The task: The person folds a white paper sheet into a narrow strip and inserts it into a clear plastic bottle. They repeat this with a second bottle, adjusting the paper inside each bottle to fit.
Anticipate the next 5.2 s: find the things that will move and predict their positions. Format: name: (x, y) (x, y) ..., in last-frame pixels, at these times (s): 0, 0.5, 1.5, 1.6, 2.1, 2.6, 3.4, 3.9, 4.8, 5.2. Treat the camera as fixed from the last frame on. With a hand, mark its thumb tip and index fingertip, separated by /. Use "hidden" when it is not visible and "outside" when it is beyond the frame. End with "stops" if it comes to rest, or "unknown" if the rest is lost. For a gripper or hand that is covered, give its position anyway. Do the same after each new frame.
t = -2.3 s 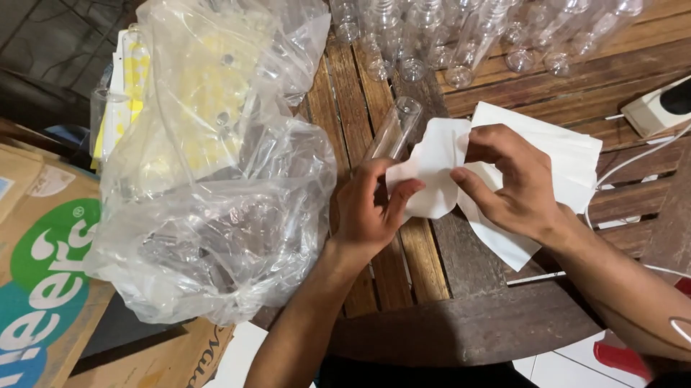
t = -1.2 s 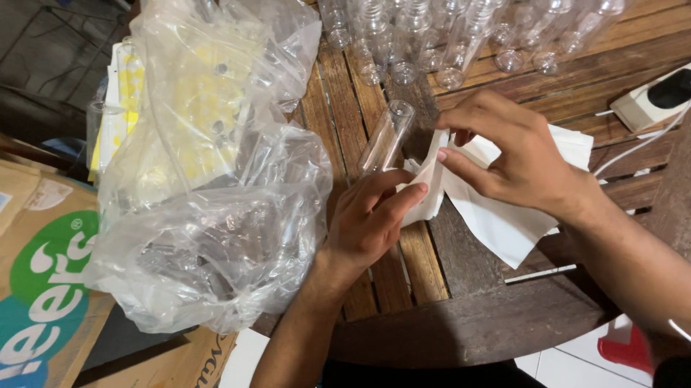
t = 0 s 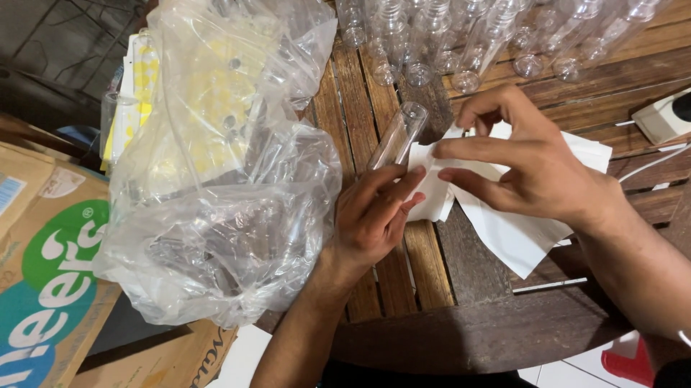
white paper sheet: (431, 181) (426, 182) (417, 185) (416, 184) (420, 181) (412, 179) (404, 163) (416, 182) (418, 192) (422, 187)
left hand: (422, 190)/(416, 173) (412, 187)/(409, 174) (382, 181)/(380, 178) (382, 181)/(377, 176) (408, 191)/(377, 156) (384, 175)/(376, 173) (385, 174)/(372, 168) (379, 171)/(375, 167) (376, 178)/(373, 164) (376, 174)/(375, 170)
right hand: (445, 179)/(438, 150) (450, 170)/(439, 149) (458, 169)/(459, 158) (458, 170)/(456, 155) (458, 156)/(460, 139) (431, 181)/(420, 156) (434, 161)/(415, 138) (441, 162)/(425, 142) (440, 160)/(425, 140) (435, 147)/(424, 136)

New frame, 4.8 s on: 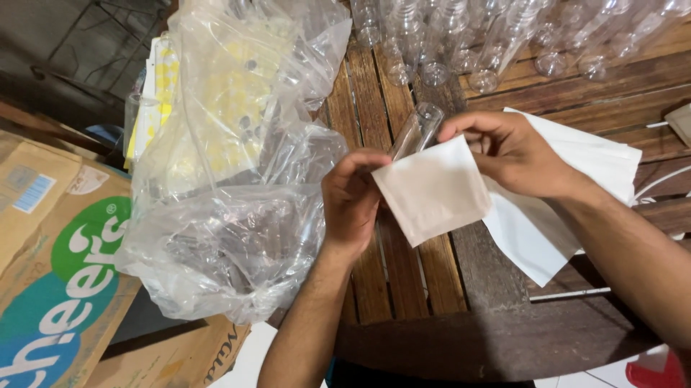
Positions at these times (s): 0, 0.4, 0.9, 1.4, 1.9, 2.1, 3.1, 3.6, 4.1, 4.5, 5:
white paper sheet: (433, 191) (438, 185) (433, 183) (430, 178) (424, 178) (422, 177) (428, 172) (431, 195) (419, 188) (430, 191) (436, 205)
left hand: (391, 176)/(388, 162) (391, 172)/(390, 168) (387, 173)/(388, 168) (386, 172)/(387, 166) (382, 172)/(381, 166) (383, 171)/(380, 162) (401, 170)/(392, 153) (418, 173)/(411, 168) (405, 173)/(405, 173) (406, 168)/(404, 165) (422, 176)/(420, 172)
right hand: (456, 158)/(441, 138) (452, 145)/(441, 134) (448, 139)/(440, 115) (454, 141)/(453, 127) (453, 137)/(446, 148) (449, 144)/(443, 149) (448, 143)/(452, 108) (428, 173)/(425, 155) (447, 156)/(438, 137) (444, 160)/(439, 149) (431, 181)/(420, 172)

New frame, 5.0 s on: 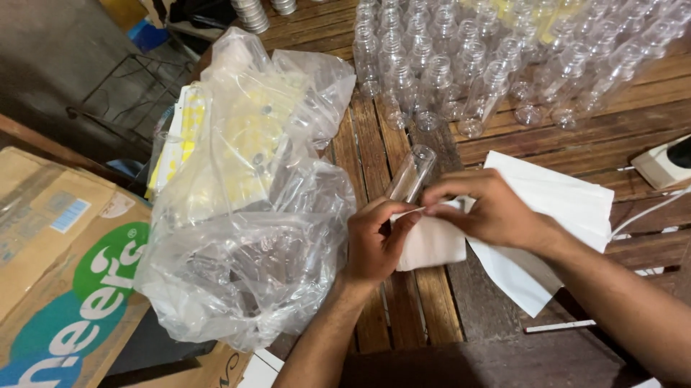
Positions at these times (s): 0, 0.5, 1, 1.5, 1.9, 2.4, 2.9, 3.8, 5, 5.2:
white paper sheet: (432, 237) (427, 236) (413, 209) (423, 206) (418, 201) (418, 186) (423, 195) (420, 202) stops
left hand: (418, 211)/(417, 207) (414, 213)/(418, 209) (386, 195)/(389, 192) (396, 195)/(392, 184) (388, 193)/(388, 183) (399, 198)/(391, 187) (385, 199)/(389, 186) (388, 202)/(396, 183) (408, 201)/(401, 189) (405, 203)/(403, 196)
right hand: (427, 216)/(417, 207) (433, 227)/(421, 211) (439, 200)/(423, 168) (435, 180)/(426, 172) (427, 198)/(411, 165) (435, 183)/(424, 170) (448, 181)/(441, 177) (454, 187)/(440, 194) (415, 203)/(405, 185) (414, 201)/(406, 186)

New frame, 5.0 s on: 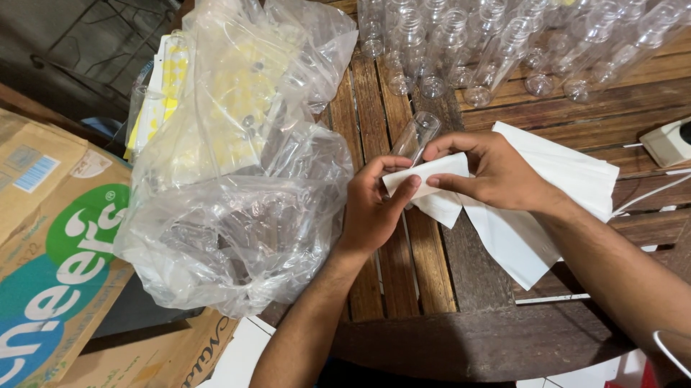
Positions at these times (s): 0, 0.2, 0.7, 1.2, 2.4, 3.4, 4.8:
white paper sheet: (426, 176) (427, 176) (417, 174) (423, 181) (424, 189) (402, 172) (400, 188)
left hand: (419, 176)/(410, 162) (416, 178)/(411, 170) (401, 167)/(401, 167) (415, 178)/(413, 173) (396, 180)/(398, 172) (431, 184)/(438, 154) (381, 171)/(400, 166)
right hand: (425, 177)/(417, 157) (425, 176)/(417, 159) (449, 166)/(438, 157) (424, 178)/(412, 173) (449, 197)/(458, 207) (423, 190)/(427, 207) (427, 195)/(418, 191)

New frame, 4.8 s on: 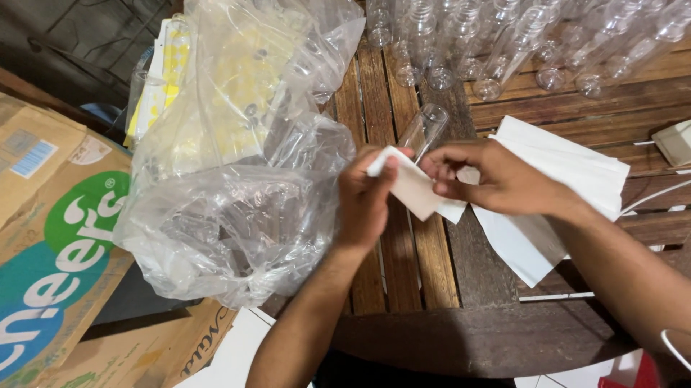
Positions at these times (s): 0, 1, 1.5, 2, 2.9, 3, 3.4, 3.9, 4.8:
white paper sheet: (408, 183) (407, 217) (394, 216) (402, 223) (417, 179) (413, 197) (407, 209) (420, 198) (417, 203)
left hand: (390, 165)/(409, 160) (415, 184)/(427, 168) (409, 237)/(397, 195) (387, 230)/(395, 236) (394, 188)/(405, 193) (391, 204)/(399, 214) (383, 212)/(390, 225) (396, 192)/(399, 185) (403, 209)/(395, 185)
right hand: (436, 191)/(427, 186) (418, 210)/(412, 204) (401, 223)/(401, 212) (423, 233)/(416, 230) (450, 203)/(455, 198) (440, 213)/(446, 212) (431, 223)/(434, 221) (453, 199)/(439, 179) (441, 197)/(429, 178)

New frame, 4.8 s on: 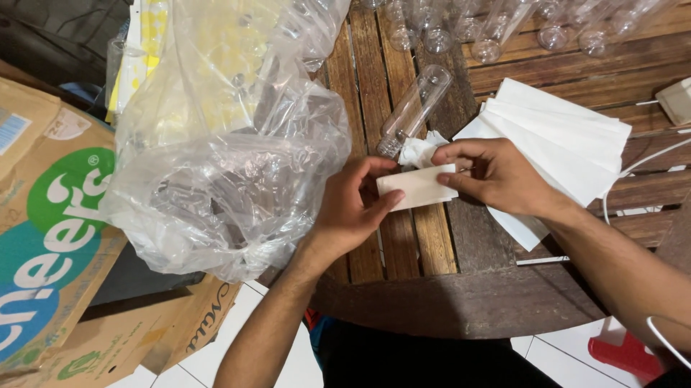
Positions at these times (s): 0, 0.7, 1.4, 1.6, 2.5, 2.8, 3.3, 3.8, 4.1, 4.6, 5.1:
left hand: (402, 194)/(393, 168) (382, 195)/(385, 209) (377, 203)/(384, 207) (377, 204)/(381, 208) (381, 204)/(374, 205) (383, 205)/(376, 203) (376, 202)/(386, 202) (378, 194)/(385, 206) (386, 202)/(386, 207) (399, 222)/(407, 201) (420, 235)/(409, 203)
right hand: (443, 179)/(430, 160) (437, 199)/(426, 203) (433, 207)/(433, 202) (436, 205)/(443, 200) (436, 202)/(442, 205) (435, 195)/(441, 201) (433, 211)/(441, 217) (436, 198)/(433, 197) (432, 198)/(428, 196) (430, 195)/(427, 192) (424, 195)/(430, 190)

